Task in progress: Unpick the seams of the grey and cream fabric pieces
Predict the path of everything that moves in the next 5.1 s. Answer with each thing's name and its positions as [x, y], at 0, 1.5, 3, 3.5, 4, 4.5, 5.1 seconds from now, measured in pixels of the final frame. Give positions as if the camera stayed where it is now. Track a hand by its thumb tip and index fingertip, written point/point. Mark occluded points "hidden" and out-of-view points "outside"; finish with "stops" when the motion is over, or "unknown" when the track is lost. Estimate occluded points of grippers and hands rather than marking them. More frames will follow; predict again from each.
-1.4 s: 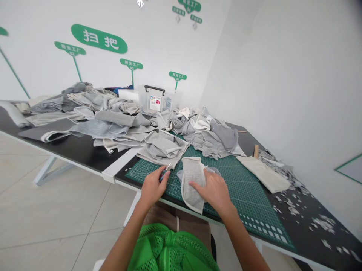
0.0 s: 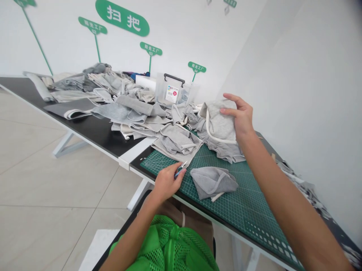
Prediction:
light grey fabric piece with cream edging: [221, 122] [181, 145] stops
darker grey fabric piece: [213, 182] [216, 185] [229, 193] stops
small thread snips: [180, 169] [184, 169] [215, 170] [222, 170] [228, 171] [225, 166] [223, 168]
left hand: [184, 171]/[184, 164] [187, 172]/[186, 166] [219, 173]/[220, 169] [235, 173]/[234, 172] [230, 172]/[231, 171] [228, 170]/[229, 167] [227, 171]/[226, 170]
right hand: [222, 108]/[224, 95] [223, 185]/[216, 180] [227, 193]/[225, 173] [231, 193]/[229, 170] stops

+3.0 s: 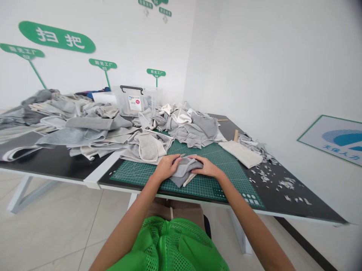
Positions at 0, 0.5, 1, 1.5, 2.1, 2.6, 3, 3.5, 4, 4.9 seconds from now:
darker grey fabric piece: [184, 171] [188, 170] [188, 170] [188, 170] [188, 170] [188, 170] [187, 170] [187, 169] [190, 160] [188, 167]
small thread snips: [179, 158] [185, 156] [190, 155] [187, 152] [186, 154] [185, 154] [184, 154] [186, 155] [185, 156] [182, 157]
left hand: [181, 159]/[184, 156] [194, 154]/[195, 154] [191, 155]/[193, 154] [189, 154]/[191, 152] [188, 155]/[190, 155] [187, 154]/[189, 154] [187, 155]/[189, 154] [188, 157]/[190, 155] [188, 158]/[189, 157] [185, 158]/[185, 155]
right hand: [192, 173]/[188, 158] [197, 171]/[193, 154] stops

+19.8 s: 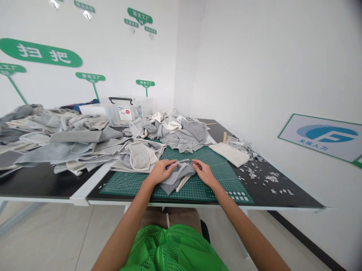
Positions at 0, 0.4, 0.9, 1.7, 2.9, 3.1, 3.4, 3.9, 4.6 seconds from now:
darker grey fabric piece: [178, 175] [178, 176] [178, 177] [177, 176] [178, 176] [178, 176] [178, 176] [185, 171] [185, 171]
left hand: [175, 165]/[178, 161] [175, 165]/[176, 161] [175, 165]/[176, 165] [175, 165]/[175, 168] [174, 165]/[175, 164] [174, 164]/[176, 164] [174, 163]/[176, 163] [173, 159]/[178, 165] [173, 162]/[177, 171]
right hand: [194, 165]/[191, 161] [194, 165]/[191, 161] [194, 165]/[191, 161] [194, 165]/[191, 161] [194, 165]/[191, 160] [194, 165]/[192, 160] [203, 159]/[201, 155] [171, 158]/[173, 154] [172, 160]/[174, 160]

